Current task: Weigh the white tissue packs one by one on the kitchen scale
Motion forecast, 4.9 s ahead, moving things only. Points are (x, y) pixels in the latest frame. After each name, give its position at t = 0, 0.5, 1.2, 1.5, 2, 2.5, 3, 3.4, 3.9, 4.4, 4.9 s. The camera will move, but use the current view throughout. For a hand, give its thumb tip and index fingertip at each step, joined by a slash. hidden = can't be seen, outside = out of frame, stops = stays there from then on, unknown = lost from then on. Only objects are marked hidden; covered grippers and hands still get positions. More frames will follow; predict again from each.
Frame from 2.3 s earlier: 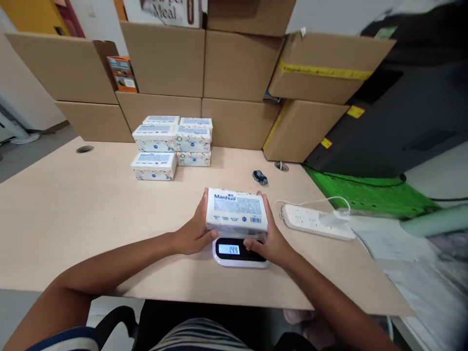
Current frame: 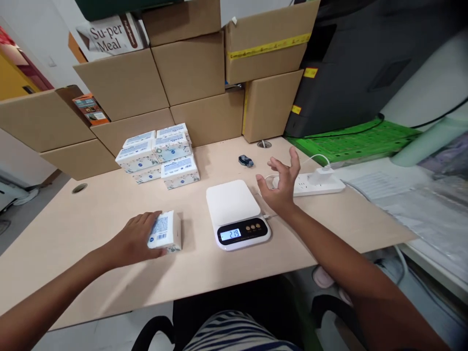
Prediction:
white Manhua tissue pack: (162, 232) (227, 190) (235, 193) (236, 195) (240, 192) stops
left hand: (166, 251)/(164, 215) (242, 205)/(232, 164) (254, 203)/(243, 171) (254, 205)/(244, 175) (258, 206)/(250, 175) (259, 205)/(250, 175) (259, 206)/(251, 175) (259, 206)/(251, 175) (231, 163)/(230, 152) (185, 188)/(184, 181) (183, 187)/(185, 183)
right hand: (258, 177)/(267, 157) (268, 170)/(273, 150) (247, 186)/(240, 170) (249, 188)/(240, 172) (251, 187)/(247, 179) (252, 187)/(250, 181) (251, 187)/(250, 181) (252, 187)/(250, 181) (272, 172)/(261, 165) (288, 162)/(279, 164) (293, 162)/(277, 164)

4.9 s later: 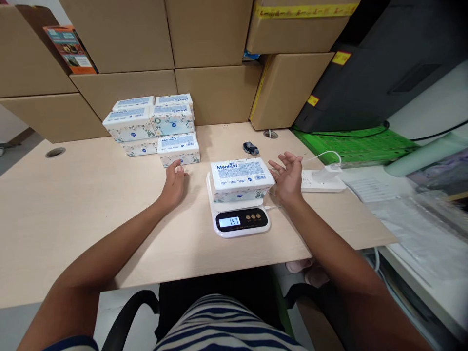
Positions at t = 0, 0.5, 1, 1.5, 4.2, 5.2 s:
white Manhua tissue pack: (241, 180) (241, 180) (214, 160) (169, 142) (171, 138) (171, 138)
white Manhua tissue pack: (129, 124) (129, 124) (129, 124) (129, 124) (202, 220) (266, 200)
left hand: (180, 166)/(181, 162) (178, 165)/(174, 158) (202, 184)/(160, 129) (156, 161)/(152, 150) (159, 164)/(153, 154) (157, 158)/(155, 162)
right hand: (304, 154)/(283, 154) (305, 153)/(285, 153) (216, 185)/(225, 138) (179, 148)/(175, 136) (208, 219)/(190, 214) (257, 208)/(277, 178)

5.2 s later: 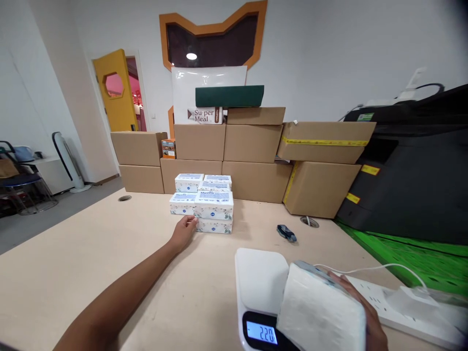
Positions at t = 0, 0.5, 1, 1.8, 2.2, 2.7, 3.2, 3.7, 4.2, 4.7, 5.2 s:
white Manhua tissue pack: (322, 312) (319, 298) (279, 273) (275, 273) (271, 271) (273, 270) (283, 268) (283, 268) (283, 268) (283, 268) (237, 253)
left hand: (200, 218)/(195, 220) (201, 227)/(197, 223) (203, 223)/(200, 215) (203, 224)/(201, 215) (202, 223)/(200, 214) (202, 222)/(199, 213) (203, 221)/(199, 211) (205, 214)/(198, 210) (208, 214)/(197, 212) (194, 208)/(197, 210) (192, 209)/(196, 210)
right hand: (309, 321)/(334, 280) (313, 310)/(324, 273) (277, 297)/(265, 249) (271, 292)/(260, 249) (270, 294)/(259, 247) (272, 276)/(264, 239) (346, 263)/(332, 242) (358, 263)/(336, 240) (343, 263)/(326, 249) (350, 263)/(340, 259) (298, 318)/(288, 252)

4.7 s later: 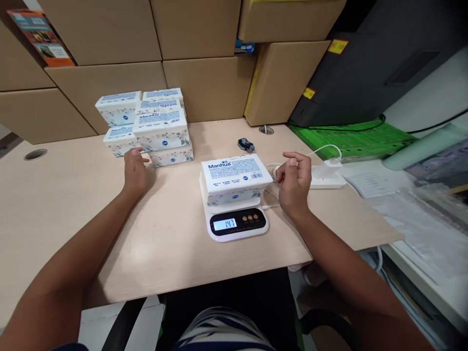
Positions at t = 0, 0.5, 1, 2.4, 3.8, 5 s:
white Manhua tissue pack: (236, 180) (192, 182) (166, 190) (170, 170) (171, 168) (167, 172)
right hand: (290, 157)/(282, 157) (246, 213)/(240, 165) (225, 237)/(213, 195) (224, 212)/(227, 176) (223, 210)/(236, 170) (273, 167)/(310, 138)

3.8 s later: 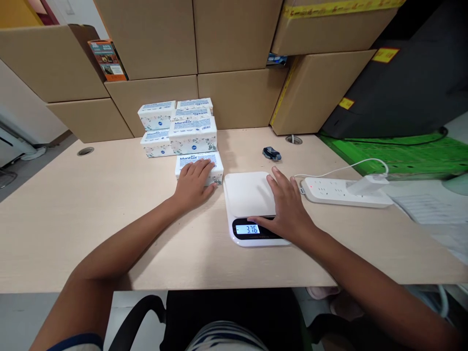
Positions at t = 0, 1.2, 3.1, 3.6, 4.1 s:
white Manhua tissue pack: (156, 143) (157, 143) hidden (126, 141) (211, 136)
left hand: (213, 183)/(212, 164) (177, 149)/(163, 134) unknown
right hand: (247, 215)/(265, 175) (306, 176)/(356, 147) (263, 212)/(254, 212) (258, 211)/(252, 205) (253, 208)/(248, 198)

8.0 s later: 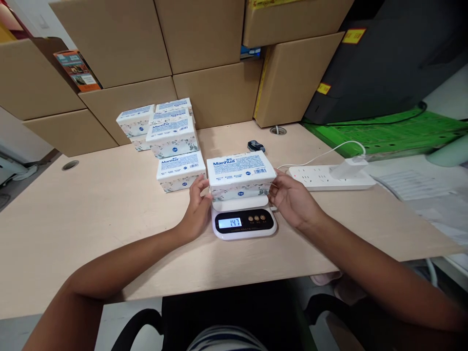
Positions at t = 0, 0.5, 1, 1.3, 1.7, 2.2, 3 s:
right hand: (268, 175)/(271, 172) (273, 199)/(265, 175) (271, 199)/(266, 179) stops

